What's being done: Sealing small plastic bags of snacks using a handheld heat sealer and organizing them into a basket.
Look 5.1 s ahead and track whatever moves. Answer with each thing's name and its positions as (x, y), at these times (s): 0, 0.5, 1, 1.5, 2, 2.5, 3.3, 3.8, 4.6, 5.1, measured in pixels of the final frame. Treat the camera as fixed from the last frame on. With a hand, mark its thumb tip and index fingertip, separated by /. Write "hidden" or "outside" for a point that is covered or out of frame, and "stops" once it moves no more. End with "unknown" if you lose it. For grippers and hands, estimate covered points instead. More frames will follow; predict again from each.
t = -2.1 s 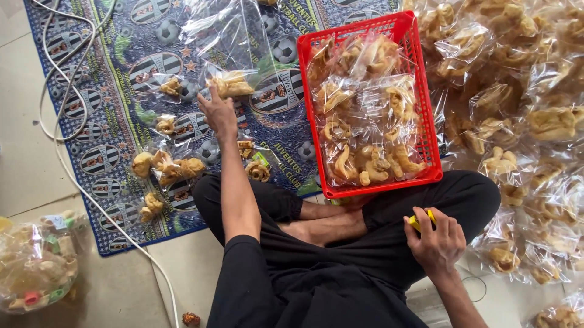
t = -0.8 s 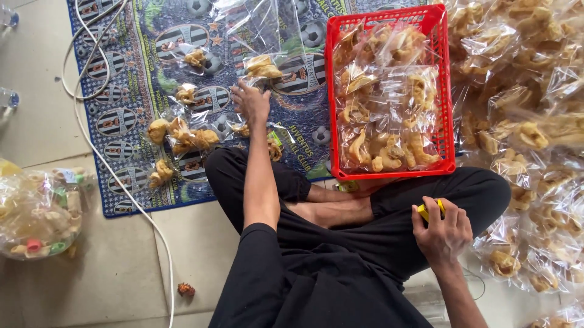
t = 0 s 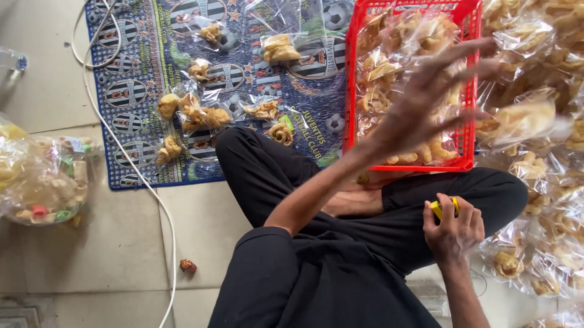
yellow handheld sealer: (443, 208) (445, 203) (443, 202) (442, 203) (442, 205) (440, 209) (435, 220) (436, 205) (437, 201) (443, 200)
bunch of small snack bags: (203, 115) (195, 112) (203, 111) (355, 34) hidden hidden hidden hidden hidden hidden
small bag with curled snack: (198, 70) (198, 70) (198, 70) (198, 70) (198, 70) (221, 45) (228, 60) (230, 80) (249, 69) (409, 3)
small bag with knobbly snack: (210, 34) (210, 34) (210, 34) (210, 34) (210, 34) (210, 34) (220, 60) (240, 77) (253, 68) (438, 1)
left hand: (483, 115)/(496, 69) (236, 92)/(191, 91) (224, 110)/(211, 97) (356, 58)/(361, 17) (529, 94)/(545, 77) (245, 47)/(220, 40) (222, 75)/(226, 69) (230, 80)/(232, 82) (261, 78)/(246, 63) (435, 26)/(442, 4)
right hand: (432, 201)/(442, 196) (433, 197)/(442, 191) (430, 197)/(441, 191) (429, 198)/(441, 191) (431, 200)/(441, 193) (430, 205)/(439, 197) (425, 216)/(435, 211) (424, 203)/(434, 197) (427, 197)/(437, 192) (432, 195)/(442, 191)

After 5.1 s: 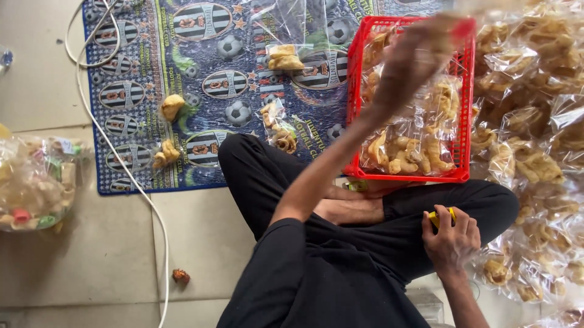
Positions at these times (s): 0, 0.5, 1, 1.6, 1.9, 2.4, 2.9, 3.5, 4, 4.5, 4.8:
yellow handheld sealer: (441, 217) (441, 209) (440, 212) (438, 211) (439, 213) (436, 216) (434, 216) (430, 216) (476, 217) (481, 232) (486, 229)
small bag with twisted snack: (166, 153) (166, 153) (166, 153) (167, 109) (404, 46) hidden hidden hidden hidden hidden hidden
clear bag with broad folded snack: (285, 58) (285, 58) (285, 58) (285, 58) (285, 58) (285, 58) (291, 80) (311, 95) (406, 195) (445, 210) (460, 214)
right hand: (430, 212)/(440, 208) (428, 206)/(439, 202) (427, 207)/(435, 202) (425, 206)/(435, 200) (428, 207)/(437, 202) (425, 211)/(436, 206) (424, 211)/(433, 205) (416, 211)/(426, 203) (463, 198)/(463, 181) (464, 210)/(462, 202) (466, 208)/(462, 205)

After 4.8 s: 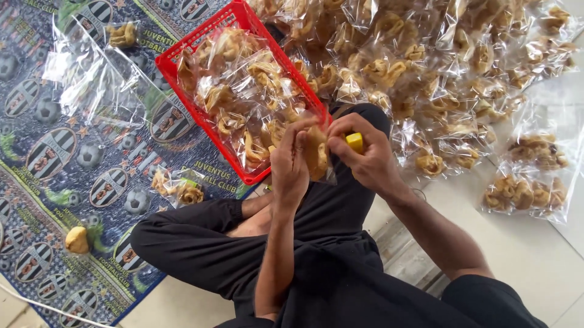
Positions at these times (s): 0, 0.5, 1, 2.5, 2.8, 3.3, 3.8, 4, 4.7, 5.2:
yellow handheld sealer: (354, 144) (376, 151) (376, 152) (394, 147) (388, 155) (392, 154) (389, 158) (387, 160) (383, 167) (378, 164)
clear bag with broad folded snack: (316, 152) (327, 157) (331, 159) (335, 171) (335, 173) (348, 179) (353, 191) (351, 191) (354, 199) (351, 194)
left hand: (306, 131)/(319, 119) (316, 135)/(327, 123) (314, 138)/(326, 138) (319, 145)/(325, 145) (316, 144)/(321, 144) (342, 151)/(340, 142) (334, 152)/(340, 149) (335, 152)/(339, 150) (342, 172)/(341, 162) (346, 169)/(349, 165)
right hand: (328, 140)/(327, 138) (348, 143)/(346, 139) (349, 141)/(350, 150) (363, 146)/(363, 135) (354, 160)/(350, 146) (361, 151)/(356, 150) (366, 150)/(358, 152) (363, 150)/(355, 154) (356, 170)/(354, 160) (352, 168)/(351, 165)

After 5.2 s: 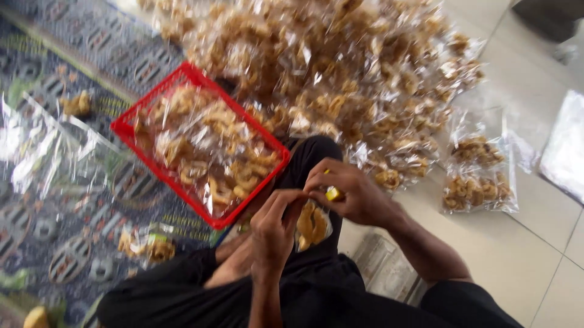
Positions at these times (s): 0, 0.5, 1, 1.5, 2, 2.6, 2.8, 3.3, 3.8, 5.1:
yellow handheld sealer: (332, 191) (332, 184) (330, 187) (338, 172) (335, 164) (330, 187) (316, 194) (316, 198) (312, 196) (297, 199)
clear bag with broad folded snack: (311, 224) (302, 218) (303, 214) (289, 209) (274, 204) (281, 205) (293, 207) (294, 210) (294, 209) hidden
left hand: (304, 201)/(306, 197) (298, 192)/(302, 190) (294, 190)/(296, 185) (280, 189)/(283, 190) (262, 187)/(265, 186) (277, 189)/(279, 189) (293, 192)/(296, 193) stops
right hand: (310, 199)/(309, 197) (307, 189)/(303, 190) (305, 190)/(301, 190) (316, 152)/(311, 145) (337, 127)/(312, 144) (314, 211)/(310, 170) (304, 210)/(299, 178) (305, 212)/(300, 185) (305, 206)/(302, 186) (292, 191)/(293, 176)

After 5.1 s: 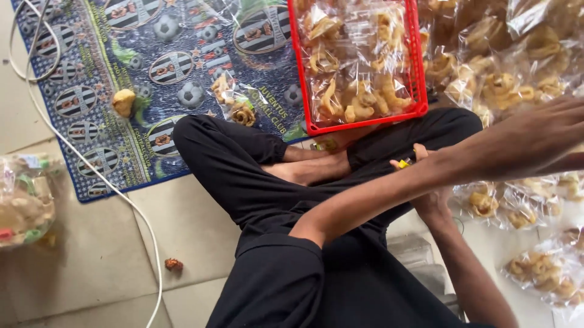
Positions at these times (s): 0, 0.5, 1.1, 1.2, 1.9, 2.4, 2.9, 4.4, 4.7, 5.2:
yellow handheld sealer: (404, 164) (417, 161) (418, 165) (418, 165) (419, 164) (420, 161) (419, 163) (415, 169) (459, 160) (516, 175)
small bag with coiled snack: (242, 114) (252, 95) (288, 76) (292, 87) hidden hidden hidden hidden hidden hidden
clear bag with curved snack pieces: (390, 27) (390, 27) (390, 27) (390, 27) (390, 27) (390, 27) (390, 27) (421, 51) (423, 98) (454, 153)
right hand: (404, 154)/(419, 141) (399, 153)/(428, 139) (402, 155)/(429, 142) (403, 154)/(428, 142) (408, 153)/(432, 140) (406, 148)/(429, 139) (404, 152)/(428, 141) (403, 161)/(423, 147) (443, 145)/(446, 143) (492, 155)/(485, 157)

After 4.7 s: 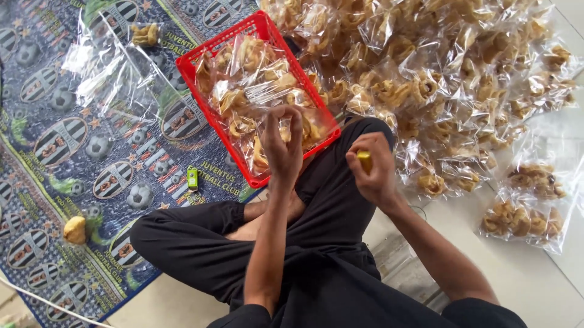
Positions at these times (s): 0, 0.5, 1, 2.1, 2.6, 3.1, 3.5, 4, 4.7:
yellow handheld sealer: (364, 160) (398, 160) (402, 170) (410, 177) (410, 177) (412, 174) (403, 178) (396, 181) (392, 179)
clear bag with curved snack pieces: (308, 128) (342, 164) (345, 175) (346, 201) (344, 199) (338, 189) (343, 191) (346, 189) (331, 181)
left hand: (300, 113)/(301, 113) (325, 145)/(325, 144) (335, 156)/(335, 152) (328, 163)/(335, 162) (326, 164)/(336, 166) (333, 170)/(343, 175) (341, 175)/(350, 181) (343, 177)/(350, 176) (344, 171)/(346, 172)
right hand: (346, 154)/(349, 150) (374, 152)/(372, 155) (378, 160)/(376, 162) (378, 166)/(379, 163) (377, 163)/(376, 162) (375, 166)/(371, 163) (370, 179)/(366, 177) (367, 176)/(365, 178) (367, 172)/(365, 174)

